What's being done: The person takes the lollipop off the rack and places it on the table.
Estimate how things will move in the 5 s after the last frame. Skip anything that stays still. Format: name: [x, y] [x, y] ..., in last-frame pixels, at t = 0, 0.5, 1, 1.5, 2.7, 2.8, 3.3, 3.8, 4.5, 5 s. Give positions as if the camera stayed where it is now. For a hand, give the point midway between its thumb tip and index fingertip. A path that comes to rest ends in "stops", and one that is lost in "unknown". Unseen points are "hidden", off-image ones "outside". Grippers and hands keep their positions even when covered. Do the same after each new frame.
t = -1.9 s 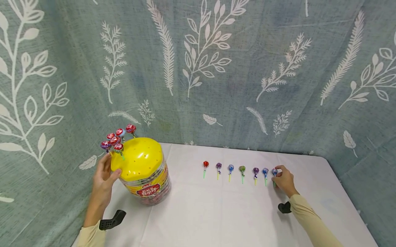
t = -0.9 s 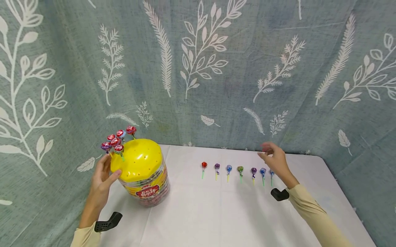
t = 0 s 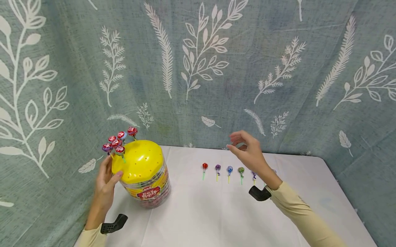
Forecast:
green lollipop with green stick: [121, 152] [121, 152] [121, 152] [121, 152] [124, 145] [127, 145] [152, 149] [169, 154] [185, 165] [192, 174]
right hand: [220, 141] [192, 143] [161, 145] [129, 149] [118, 145] [121, 146] [144, 150] [162, 155] [177, 166] [184, 175]

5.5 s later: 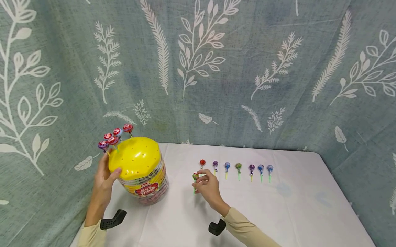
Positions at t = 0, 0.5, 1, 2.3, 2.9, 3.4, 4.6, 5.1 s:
green lollipop with green stick: [196, 178] [198, 186] [200, 187] stops
dark red lollipop with yellow stick: [128, 129] [128, 129] [128, 129] [128, 129] [128, 129] [128, 129] [130, 118] [142, 118]
right hand: [187, 178] [189, 186] [191, 187] [173, 151] [151, 136] [137, 130] [123, 119] [135, 119]

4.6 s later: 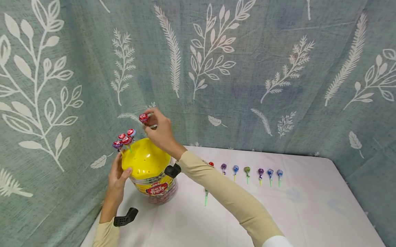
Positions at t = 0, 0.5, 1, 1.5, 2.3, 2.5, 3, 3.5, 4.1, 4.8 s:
dark red lollipop with yellow stick: [144, 119] [156, 119] [171, 125] [184, 132] [207, 148] [211, 151] [217, 163] [225, 174] [226, 184] [226, 188]
right hand: [137, 120] [148, 120] [163, 127] [175, 134] [195, 150] [198, 154] [205, 165] [212, 177] [215, 187] [214, 191]

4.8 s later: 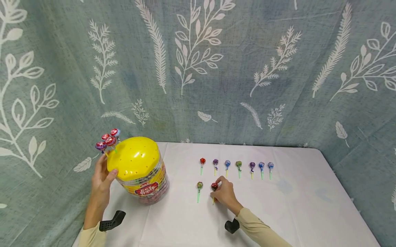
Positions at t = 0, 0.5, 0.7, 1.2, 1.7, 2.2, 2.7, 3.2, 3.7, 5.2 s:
blue lollipop with yellow stick: [115, 133] [115, 133] [115, 133] [115, 133] [115, 133] [115, 133] [115, 133] [115, 133] [118, 126] [167, 135]
right hand: [205, 188] [204, 181] [200, 177] [185, 159] [166, 145] [145, 136] [125, 132] [107, 135] [109, 128] [158, 136]

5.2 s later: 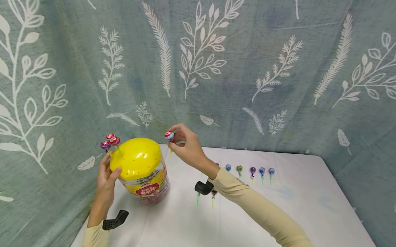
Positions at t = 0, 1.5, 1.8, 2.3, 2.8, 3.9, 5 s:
blue lollipop with yellow stick: [170, 137] [209, 165] [213, 171] [222, 180] [229, 191] [225, 201] [225, 201]
right hand: [161, 137] [200, 166] [204, 172] [213, 182] [221, 192] [219, 180] [173, 145]

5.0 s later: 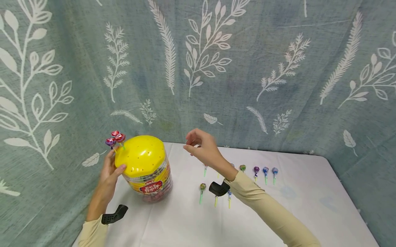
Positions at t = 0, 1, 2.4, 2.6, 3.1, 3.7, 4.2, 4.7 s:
pink-red lollipop with green stick: [119, 138] [119, 138] [144, 128] [156, 128] [179, 140] [202, 151] [217, 161] [226, 170]
right hand: [178, 143] [117, 138] [137, 129] [149, 130] [172, 141] [194, 152] [210, 161] [219, 170]

